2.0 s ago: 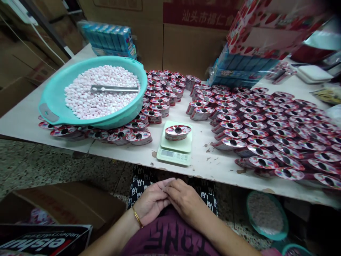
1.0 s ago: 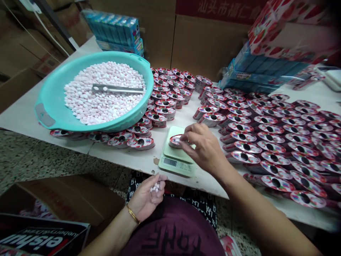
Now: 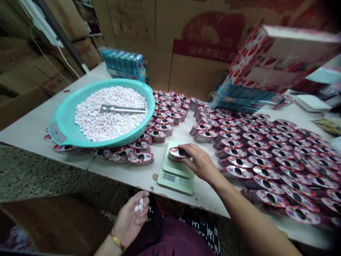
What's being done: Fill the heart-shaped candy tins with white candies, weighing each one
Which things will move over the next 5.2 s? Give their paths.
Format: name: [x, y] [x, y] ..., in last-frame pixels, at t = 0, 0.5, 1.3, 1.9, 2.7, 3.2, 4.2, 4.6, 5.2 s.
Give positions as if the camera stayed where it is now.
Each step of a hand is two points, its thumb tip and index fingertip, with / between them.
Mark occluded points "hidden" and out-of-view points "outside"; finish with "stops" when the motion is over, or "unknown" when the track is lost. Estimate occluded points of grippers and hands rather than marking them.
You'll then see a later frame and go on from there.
red oval candy tin: [178, 154] [176, 123] [180, 125] stops
red oval candy tin: [206, 136] [206, 136] [182, 158] [184, 156] stops
handful of white candies: [139, 206] [134, 202] [159, 205] [164, 219] [164, 210] [165, 211] [167, 214] hidden hidden
left hand: [143, 196]/[146, 193] [140, 195]/[141, 193] [158, 196]/[167, 190] [167, 203]/[173, 205] [167, 197]/[178, 198] [164, 193]/[176, 193] [162, 195]/[177, 197] [163, 210]/[166, 198] [161, 166]/[161, 157]
right hand: [184, 155]/[180, 144] [184, 127]/[182, 120] [192, 161]/[190, 161] [173, 222]/[168, 217] [188, 158]/[182, 154] [176, 203]/[167, 196] [194, 159]/[189, 156] [212, 170]/[206, 165] [194, 166]/[194, 148]

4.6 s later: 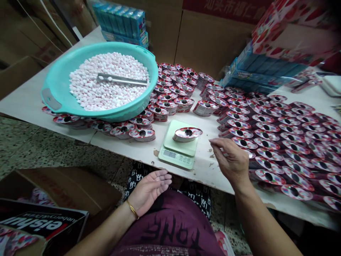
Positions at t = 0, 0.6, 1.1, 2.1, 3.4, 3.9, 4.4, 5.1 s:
red oval candy tin: [188, 134] [188, 134] [203, 133] [160, 123] stops
red oval candy tin: [205, 107] [205, 107] [205, 107] [205, 124] [212, 138] stops
light green digital scale: [180, 145] [178, 145] [204, 150] [205, 147] stops
handful of white candies: hidden hidden hidden hidden hidden hidden [65, 67] [183, 169]
left hand: [162, 181]/[166, 172] [162, 143]/[162, 136] [188, 146]/[190, 140] [174, 159]/[175, 153] unknown
right hand: [214, 148]/[209, 143] [196, 143]/[198, 124] [205, 136]/[200, 124] [210, 124]/[204, 118] [260, 169]/[257, 162] [238, 138]/[232, 133] [254, 168]/[247, 161] [187, 190]/[179, 178]

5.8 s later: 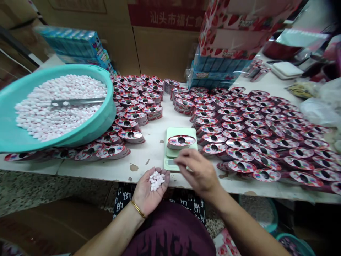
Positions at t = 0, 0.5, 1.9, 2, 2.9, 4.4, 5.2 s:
red oval candy tin: [184, 106] [184, 106] [175, 112] [174, 129] [180, 140] [180, 140] [165, 130]
handful of white candies: [157, 181] [159, 185] [130, 184] [134, 183] [147, 196] [146, 196] [135, 194]
left hand: [156, 170]/[158, 169] [158, 173]/[161, 174] [133, 172]/[135, 171] [135, 172]/[139, 170] [151, 182]/[157, 178] [150, 183]/[152, 186] [138, 181]/[140, 183]
right hand: [179, 167]/[172, 163] [171, 177]/[162, 174] [180, 115]/[182, 118] [181, 131]/[182, 133] [155, 198]/[153, 196] [198, 145]/[190, 140] [171, 134]/[167, 125]

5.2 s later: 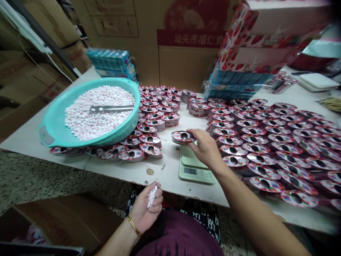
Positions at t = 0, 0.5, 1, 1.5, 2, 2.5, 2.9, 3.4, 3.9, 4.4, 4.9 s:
red oval candy tin: [183, 137] [166, 132] stops
red oval candy tin: [189, 96] [186, 95] [195, 81] [196, 152] [199, 151] [199, 151] [199, 151] [193, 133] [181, 114] stops
red oval candy tin: [199, 110] [199, 110] [199, 110] [199, 110] [199, 110] [199, 110] [199, 110] [199, 110] [198, 108] [196, 142] [199, 151]
handful of white candies: [152, 196] [156, 196] [160, 195] [164, 195] [170, 205] [172, 198] [170, 191] [157, 183] [150, 185] [159, 190] [168, 201]
right hand: [189, 142]/[186, 133] [187, 97]/[189, 93] [195, 83]/[195, 78] [192, 177]/[187, 164] [177, 210]/[173, 209] [207, 186]/[201, 183] [202, 171]/[195, 168] [197, 133]/[194, 124] [194, 109]/[194, 107] [205, 143]/[203, 144] [178, 206]/[171, 198]

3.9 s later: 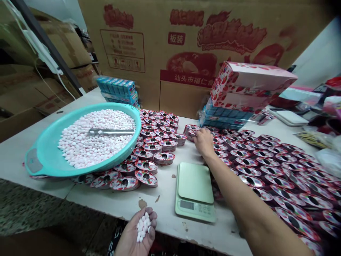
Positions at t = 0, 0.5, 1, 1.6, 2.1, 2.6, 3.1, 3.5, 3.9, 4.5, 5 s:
red oval candy tin: [194, 135] [194, 173] [196, 183] [196, 183] [196, 183] [196, 183] [196, 183] [196, 183] [196, 183] [196, 183] [175, 198]
handful of white candies: [143, 227] [154, 235] [163, 252] [171, 252] [170, 248] [169, 243] outside [175, 254] [172, 241] [141, 239] [126, 245]
left hand: [148, 212]/[151, 212] [156, 217]/[161, 212] [168, 231]/[175, 225] [175, 234]/[180, 234] [175, 229]/[180, 229] [171, 226]/[178, 225] [177, 237]/[184, 238] [180, 236]/[187, 231] [176, 225]/[183, 221] [146, 225]/[150, 220] [131, 228]/[134, 225]
right hand: [191, 137]/[191, 135] [203, 177]/[201, 177] outside/[166, 246] outside/[178, 252] outside/[174, 251] [204, 187]/[198, 184] outside/[175, 253] outside/[183, 254] [204, 208]/[196, 201] [213, 194]/[213, 178] [180, 207]/[174, 191]

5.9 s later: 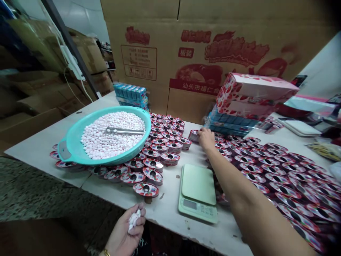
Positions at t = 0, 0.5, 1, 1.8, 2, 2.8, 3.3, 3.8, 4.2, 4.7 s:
red oval candy tin: [195, 135] [198, 179] [201, 184] [202, 182] [202, 182] [200, 179] [185, 192] [190, 187] [188, 186] [197, 181]
handful of white candies: [134, 220] [144, 237] [145, 245] outside [174, 250] [167, 224] hidden hidden hidden [171, 226]
left hand: [140, 209]/[141, 206] [150, 222]/[152, 222] [151, 231]/[154, 230] [178, 238]/[189, 238] [180, 229]/[187, 230] [174, 206]/[178, 202] [184, 196]/[183, 189] [188, 192]/[186, 195] [186, 193]/[183, 196] [176, 209]/[180, 211]
right hand: [198, 135]/[197, 136] [206, 183]/[203, 182] [211, 191]/[206, 187] outside outside/[178, 248] [208, 172]/[202, 168] [195, 186]/[190, 179] [209, 184]/[196, 179] [202, 189]/[197, 189] [203, 189]/[204, 189]

